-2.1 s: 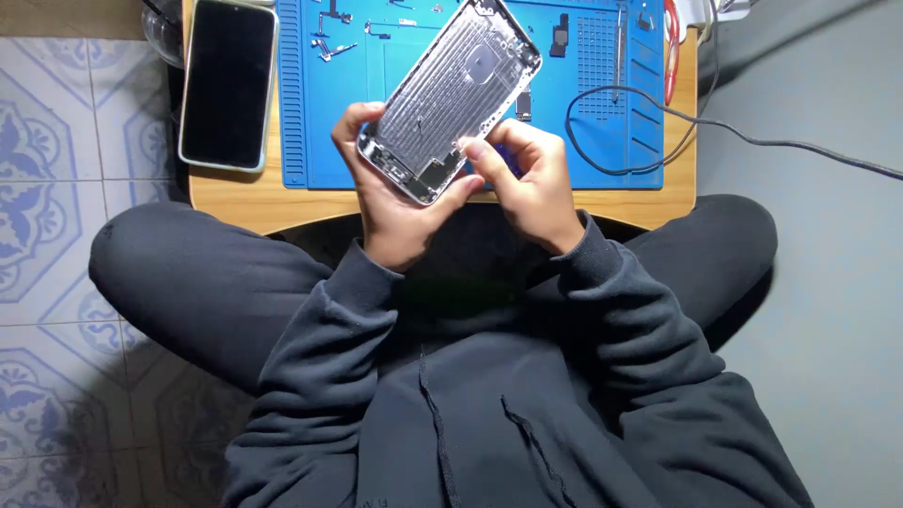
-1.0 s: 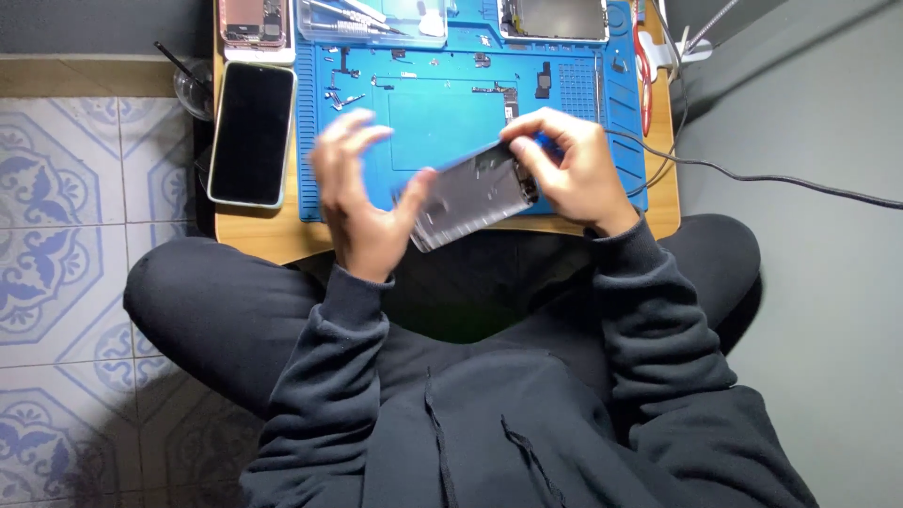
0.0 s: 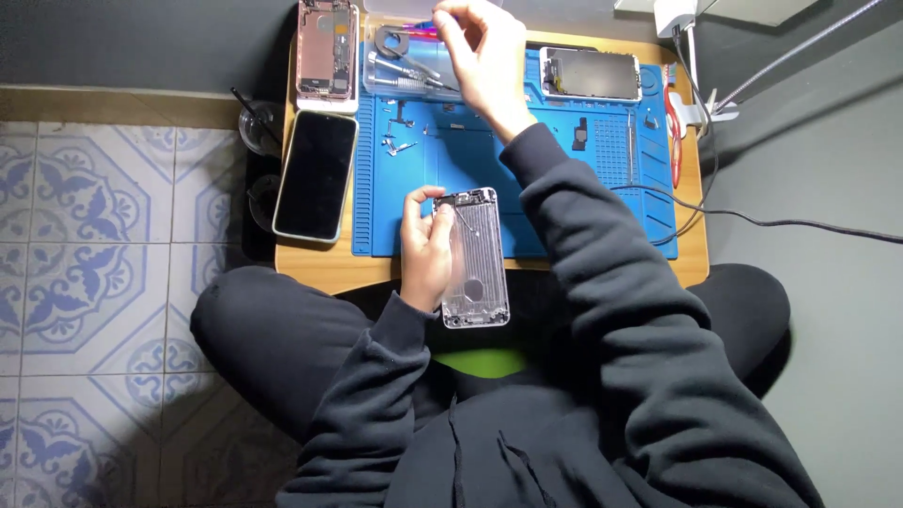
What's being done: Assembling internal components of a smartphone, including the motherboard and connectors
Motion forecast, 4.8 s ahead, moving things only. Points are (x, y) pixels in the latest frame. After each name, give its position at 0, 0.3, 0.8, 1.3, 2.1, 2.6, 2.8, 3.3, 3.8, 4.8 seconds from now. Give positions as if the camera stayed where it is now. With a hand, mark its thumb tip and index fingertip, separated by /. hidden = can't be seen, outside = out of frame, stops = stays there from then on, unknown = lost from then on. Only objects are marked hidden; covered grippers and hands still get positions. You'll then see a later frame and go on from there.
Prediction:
silver phone back housing: (473, 258) (472, 261) (466, 249) (463, 224) (472, 224) (474, 225) (474, 225) (489, 244) stops
clear plastic toolbox lid: (416, 17) outside outside outside outside outside outside outside hidden hidden
curved metal tweezers: (631, 145) (631, 145) (627, 130) (625, 121) (521, 92) (515, 97) (523, 98) (552, 171) (548, 184) (540, 185)
left hand: (448, 212)/(442, 191) (449, 212)/(452, 190) (444, 190)/(449, 180) (446, 175)/(457, 159) (464, 179)/(456, 157) (460, 179)/(455, 158) (459, 179)/(454, 156) (496, 186)/(504, 177) (492, 190)/(495, 191) (496, 193)/(493, 185)
right hand: (438, 19)/(433, 16) (446, 55)/(444, 45) (580, 82)/(583, 84) (617, 127)/(630, 135) (519, 86)/(522, 87) (514, 92)/(515, 93) (522, 88)/(521, 90) (536, 172)/(523, 171) (525, 181)/(514, 179) (525, 184)/(513, 181)

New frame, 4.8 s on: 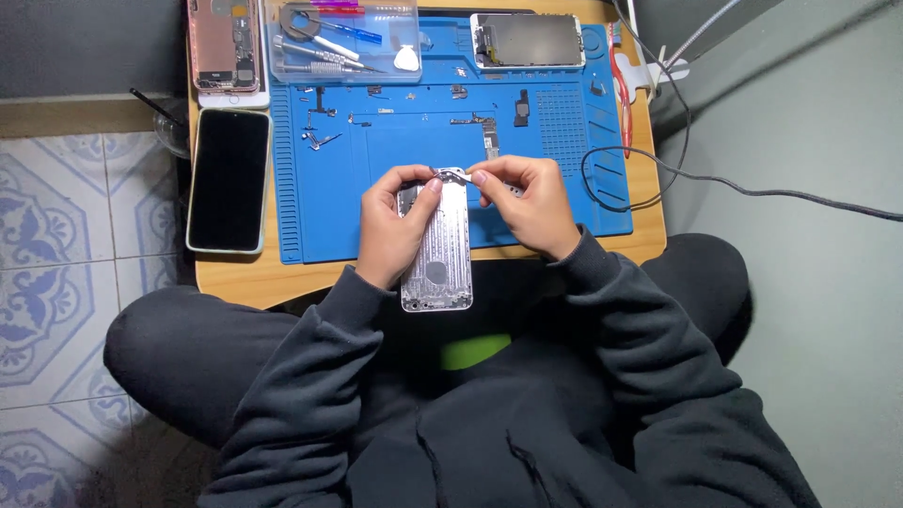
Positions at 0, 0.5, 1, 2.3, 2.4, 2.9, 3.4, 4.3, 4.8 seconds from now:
curved metal tweezers: (477, 181) (478, 184) (498, 179) (486, 178) (475, 181) (463, 185) stops
left hand: (446, 188)/(442, 179) (448, 189)/(442, 178) (444, 190)/(448, 182) (438, 198)/(431, 160) (438, 199)/(430, 162) (442, 198)/(444, 173) (420, 182)/(447, 181) stops
right hand: (475, 175)/(464, 173) (475, 176)/(464, 174) (486, 176)/(480, 172) (486, 178)/(481, 180) (481, 178)/(473, 182) (473, 184)/(462, 186) stops

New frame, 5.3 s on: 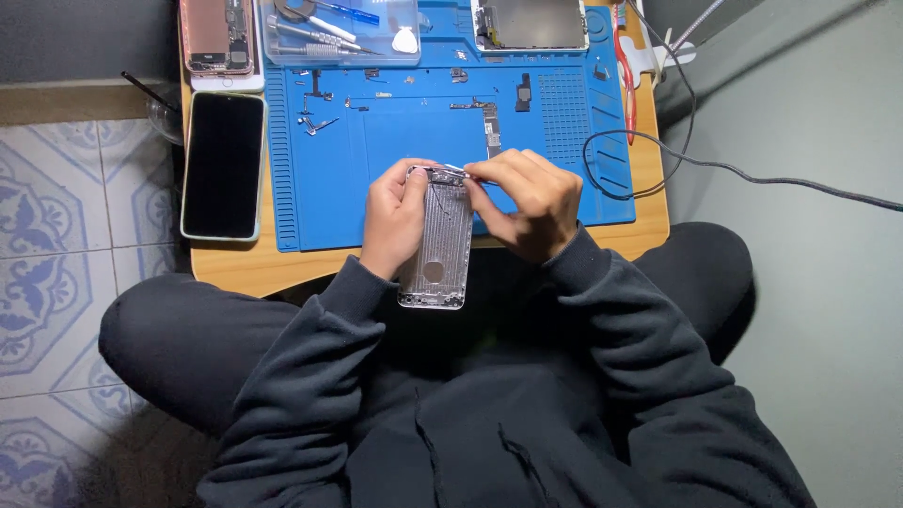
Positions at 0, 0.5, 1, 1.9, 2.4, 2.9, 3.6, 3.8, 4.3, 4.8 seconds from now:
silver phone back housing: (436, 238) (435, 242) (421, 176) (395, 153) (397, 158) (402, 159) stops
curved metal tweezers: (470, 175) (490, 166) (502, 139) (515, 103) (584, 77) (580, 80) hidden hidden hidden hidden
left hand: (417, 171)/(441, 168) (424, 178)/(435, 154) (394, 182)/(382, 130) (358, 149)/(328, 107) (357, 156)/(327, 120) (360, 160)/(336, 127) (360, 161)/(343, 134) (360, 162)/(345, 137) (362, 163)/(347, 137) (385, 145)/(379, 112)
right hand: (469, 175)/(468, 172) (469, 174)/(479, 199) (492, 145)/(489, 173) (519, 104)/(504, 105) (585, 84)/(592, 60) (583, 86)/(583, 73) (531, 99)/(536, 60) (528, 100)/(531, 62) (535, 97)/(543, 82) (511, 82)/(500, 70)

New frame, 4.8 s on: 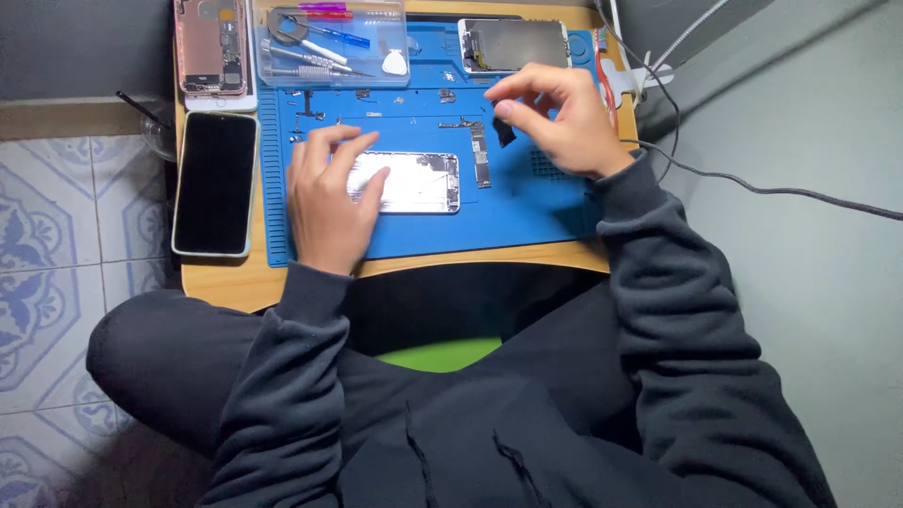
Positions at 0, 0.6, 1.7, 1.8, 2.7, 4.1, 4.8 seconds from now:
small black speaker module: (502, 128) (438, 164) (427, 162) (428, 161) (439, 164) hidden hidden
left hand: (380, 169)/(374, 139) (434, 174)/(428, 140) (409, 156)/(409, 154) (409, 155)/(407, 153) (419, 154)/(416, 155) (457, 203)/(448, 169) (454, 207)/(448, 162)
right hand: (500, 110)/(490, 100) (445, 132)/(447, 130) (470, 156)/(470, 155) (469, 159)/(469, 158) (464, 169)/(463, 163) (464, 173)/(458, 165) (549, 116)/(560, 100)

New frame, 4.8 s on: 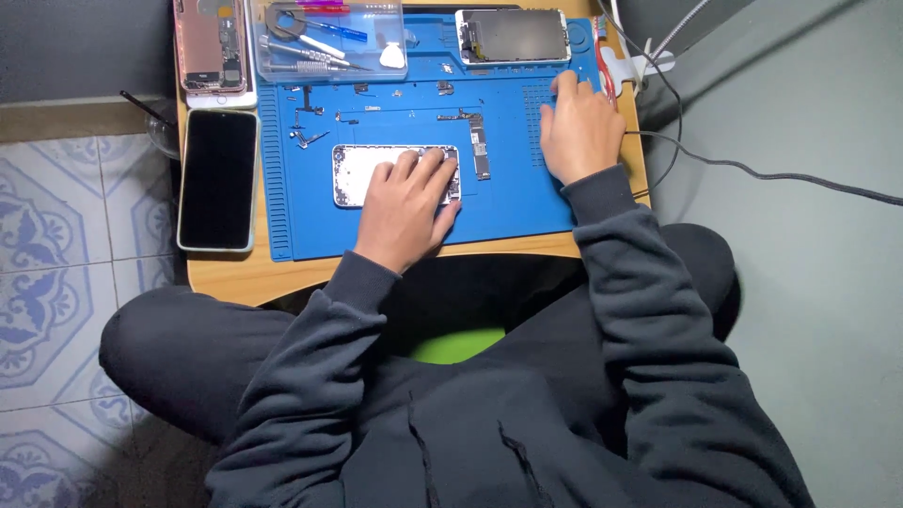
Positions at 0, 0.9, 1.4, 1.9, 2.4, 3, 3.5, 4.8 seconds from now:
curved metal tweezers: hidden hidden (536, 113) (554, 125) (557, 112) (548, 118) stops
right hand: (551, 105)/(562, 89) (565, 105)/(566, 101) (543, 118)/(530, 101) (545, 126)/(540, 130) (537, 109)/(536, 109) (531, 117)/(529, 117) stops

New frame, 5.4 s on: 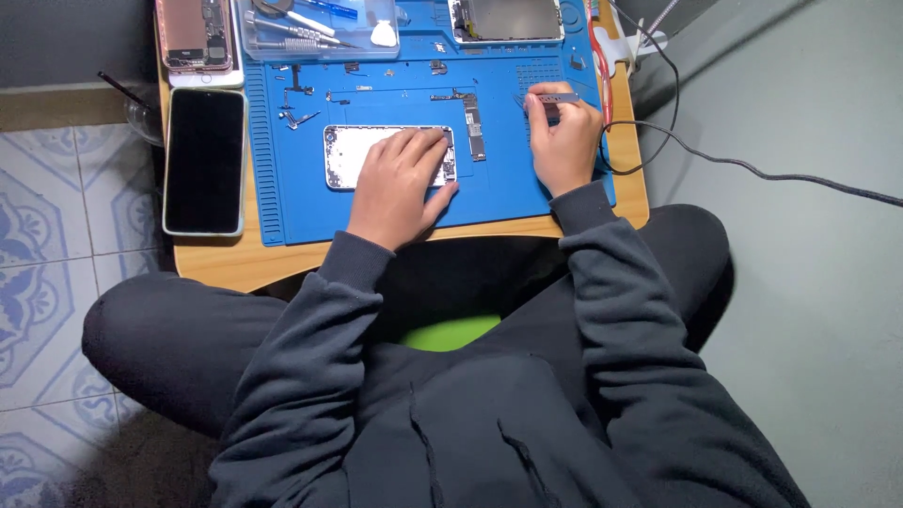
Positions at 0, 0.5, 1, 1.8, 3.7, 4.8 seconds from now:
curved metal tweezers: (550, 97) (549, 97) (550, 95) (499, 133) (486, 160) (485, 161)
right hand: (532, 98)/(529, 97) (531, 97)/(527, 92) (531, 96)/(527, 93) (491, 127)/(487, 124) (470, 153)/(463, 148) (471, 154)/(463, 148)

